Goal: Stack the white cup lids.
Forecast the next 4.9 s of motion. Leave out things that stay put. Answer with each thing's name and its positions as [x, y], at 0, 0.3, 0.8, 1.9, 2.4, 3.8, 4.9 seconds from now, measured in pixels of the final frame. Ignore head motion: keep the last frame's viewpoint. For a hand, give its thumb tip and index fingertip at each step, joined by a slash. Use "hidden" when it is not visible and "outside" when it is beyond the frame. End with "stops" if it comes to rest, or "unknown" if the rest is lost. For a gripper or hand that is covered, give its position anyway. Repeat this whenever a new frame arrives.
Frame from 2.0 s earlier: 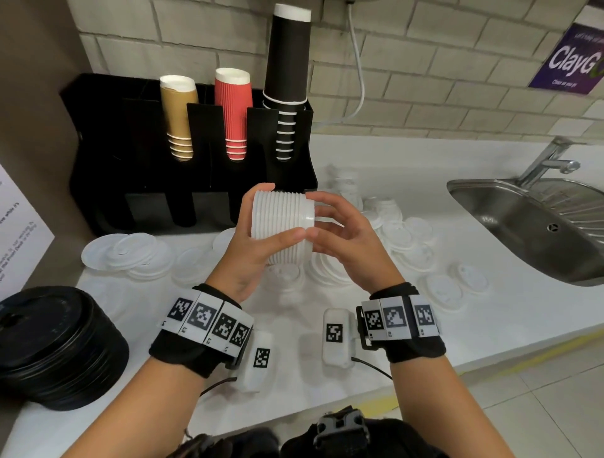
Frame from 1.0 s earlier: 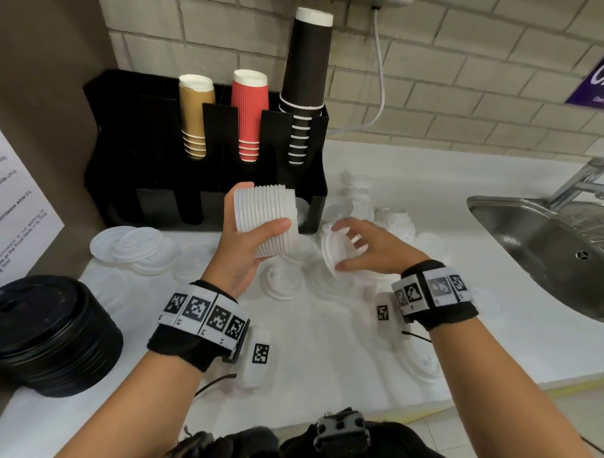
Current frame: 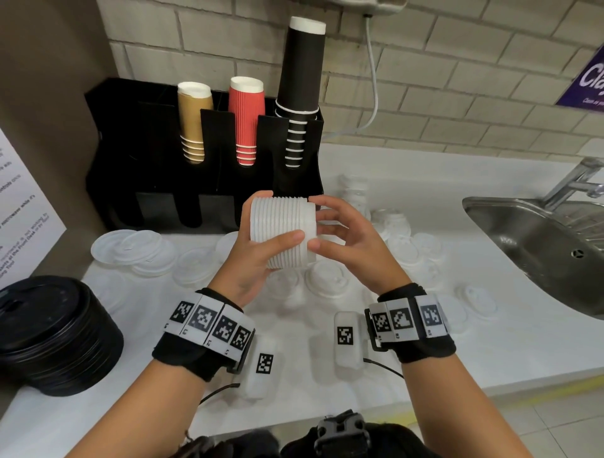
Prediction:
stack of white cup lids: [282, 231] [285, 229] [311, 251] [293, 302] [300, 306] [301, 308] [303, 311]
left hand: [297, 234]/[275, 192] [287, 222]/[285, 197] [290, 216]/[297, 231] [296, 278]/[285, 281] [294, 322]/[303, 285] [294, 327]/[295, 247] [280, 292]/[279, 289]
right hand: [306, 242]/[310, 201] [314, 237]/[323, 221] [315, 234]/[314, 218] [293, 272]/[289, 261] [330, 237]/[322, 237] [300, 313]/[291, 273] [302, 328]/[304, 275]

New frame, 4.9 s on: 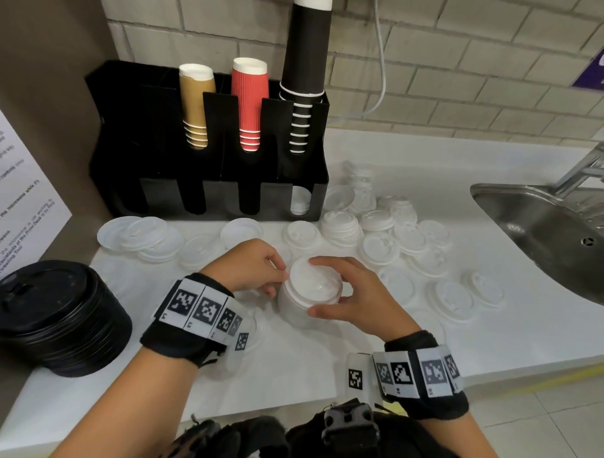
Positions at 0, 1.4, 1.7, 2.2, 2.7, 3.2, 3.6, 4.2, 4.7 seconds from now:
stack of white cup lids: [309, 297] [317, 281] [314, 286] [314, 286] [318, 282] [318, 281] [312, 284] [315, 285] [321, 279]
white cup lid: [378, 248] [360, 255] [328, 269] [317, 268] hidden hidden hidden hidden hidden
white cup lid: [394, 285] hidden hidden hidden hidden [395, 297] [336, 266] [317, 267] hidden
left hand: [286, 278]/[285, 275] [312, 299]/[314, 239] [313, 300]/[300, 212] [303, 297]/[312, 243] [311, 297]/[317, 244] [312, 297]/[318, 246] [311, 300]/[314, 238] [313, 301]/[308, 225] [318, 298]/[320, 254]
right hand: [307, 313]/[309, 260] [352, 254]/[358, 234] [319, 285]/[319, 247] [308, 288]/[304, 247] [371, 297]/[380, 263] [382, 303]/[396, 276] [323, 282]/[332, 243] [306, 287]/[304, 250] [337, 270]/[342, 247]

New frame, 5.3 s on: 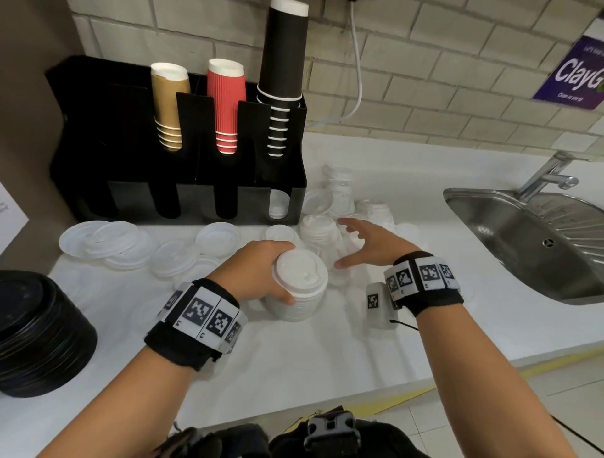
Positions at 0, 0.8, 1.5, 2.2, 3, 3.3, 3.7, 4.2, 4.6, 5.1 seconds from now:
white cup lid: [404, 265] [404, 265] [394, 272] [321, 268] [301, 271] hidden hidden hidden hidden hidden
white cup lid: [387, 242] [387, 242] [387, 242] [387, 242] [387, 242] [383, 244] [380, 245] [319, 262] [304, 268] [304, 269]
left hand: [295, 303]/[297, 262] [293, 302]/[301, 257] [292, 304]/[301, 255] [294, 304]/[287, 222] [299, 305]/[298, 267] [295, 304]/[298, 258] [296, 304]/[298, 258] [299, 305]/[293, 232] [299, 302]/[282, 210] [304, 304]/[301, 244]
right hand: [337, 262]/[339, 222] [402, 300]/[404, 275] [386, 284]/[400, 277] [312, 283]/[313, 249] [288, 294]/[287, 256] [356, 248]/[369, 232] [375, 253]/[390, 248] [315, 285]/[310, 245] [298, 290]/[291, 248] [294, 294]/[289, 253]

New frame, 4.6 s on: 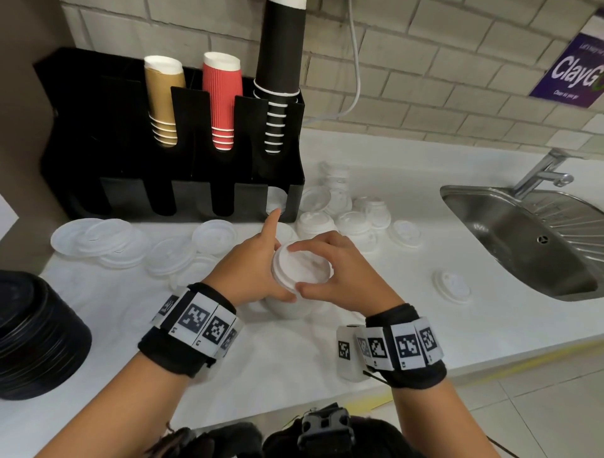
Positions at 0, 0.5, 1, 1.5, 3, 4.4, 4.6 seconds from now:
white cup lid: [354, 223] [354, 223] [364, 239] [373, 249] [304, 261] hidden hidden
white cup lid: hidden hidden hidden [353, 223] [353, 223] [340, 237] [336, 236]
left hand: [297, 300]/[280, 207] [303, 302]/[299, 242] [299, 301]/[301, 242] [301, 302]/[300, 239] [303, 298]/[301, 247] stops
right hand: [296, 288]/[289, 246] [292, 292]/[287, 251] [359, 254]/[362, 239] [370, 262]/[380, 241] [323, 258]/[321, 243] [340, 251]/[344, 227] [332, 251]/[341, 231]

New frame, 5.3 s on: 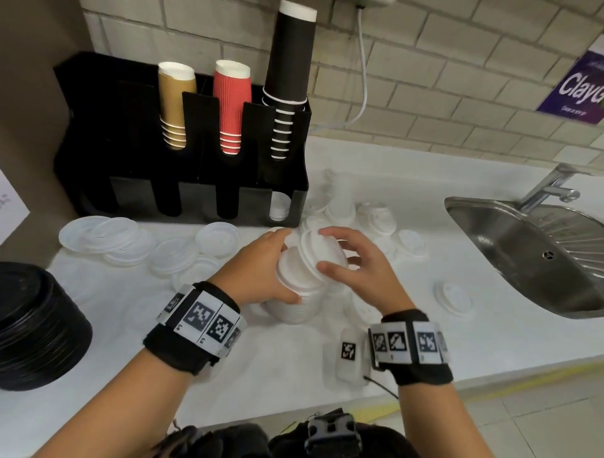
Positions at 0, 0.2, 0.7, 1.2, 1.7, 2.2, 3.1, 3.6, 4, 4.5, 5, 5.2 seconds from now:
white cup lid: [323, 254] [310, 265] [303, 268] hidden hidden hidden hidden hidden hidden hidden hidden hidden
white cup lid: [412, 244] [412, 244] [412, 244] [412, 244] [403, 242] [375, 210] [306, 264] [305, 266] hidden hidden hidden hidden
white cup lid: hidden hidden hidden hidden hidden hidden [373, 209] [373, 209] [373, 209] [367, 207] [358, 223] [357, 243]
left hand: [302, 302]/[296, 234] [303, 302]/[288, 217] [297, 302]/[294, 246] [306, 299]/[303, 256] [306, 301]/[300, 258] [306, 301]/[304, 251] [310, 296]/[288, 212] [304, 303]/[299, 246] [303, 301]/[304, 251] stops
right hand: [318, 266]/[321, 236] [298, 282]/[303, 246] [288, 284]/[288, 248] [340, 231]/[339, 221] [398, 238]/[407, 231] [368, 220]/[380, 195] [294, 284]/[288, 254] [292, 293]/[293, 260] [339, 248]/[336, 235] [363, 231]/[375, 198] [371, 207]/[367, 198] [382, 222]/[377, 207]

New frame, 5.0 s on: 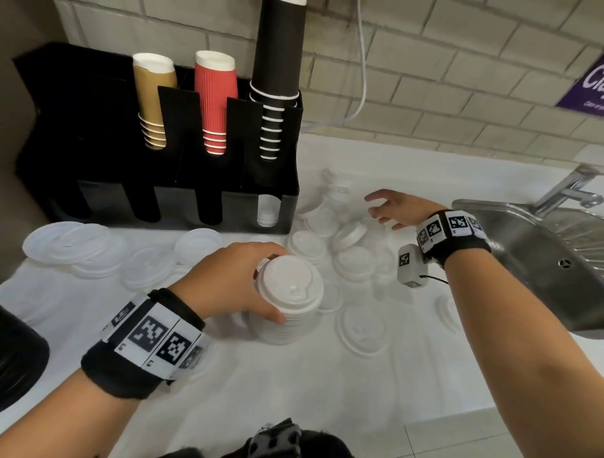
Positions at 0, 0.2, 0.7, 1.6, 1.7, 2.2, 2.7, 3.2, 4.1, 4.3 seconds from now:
white cup lid: [349, 235] [346, 259] [346, 259] [346, 259] [346, 259] [346, 259] [346, 259] [346, 259] [346, 259] hidden
white cup lid: hidden hidden [377, 210] [292, 278] [293, 279] [291, 282] hidden hidden hidden hidden
white cup lid: [323, 222] [323, 222] [323, 222] [323, 222] [323, 222] [323, 222] [326, 219] [351, 229] [341, 204] [335, 203]
left hand: [288, 325]/[293, 267] [287, 324]/[291, 267] [285, 324]/[292, 260] [288, 323]/[268, 214] [288, 322]/[267, 214] [290, 324]/[296, 262] [289, 324]/[292, 263] stops
right hand: [369, 212]/[365, 202] [382, 229]/[377, 212] [373, 215]/[379, 196] [283, 305]/[277, 272] [280, 307]/[273, 273] [297, 305]/[290, 280] [324, 222]/[340, 206] [351, 219]/[348, 209] [338, 209]/[340, 190] [334, 211]/[331, 196]

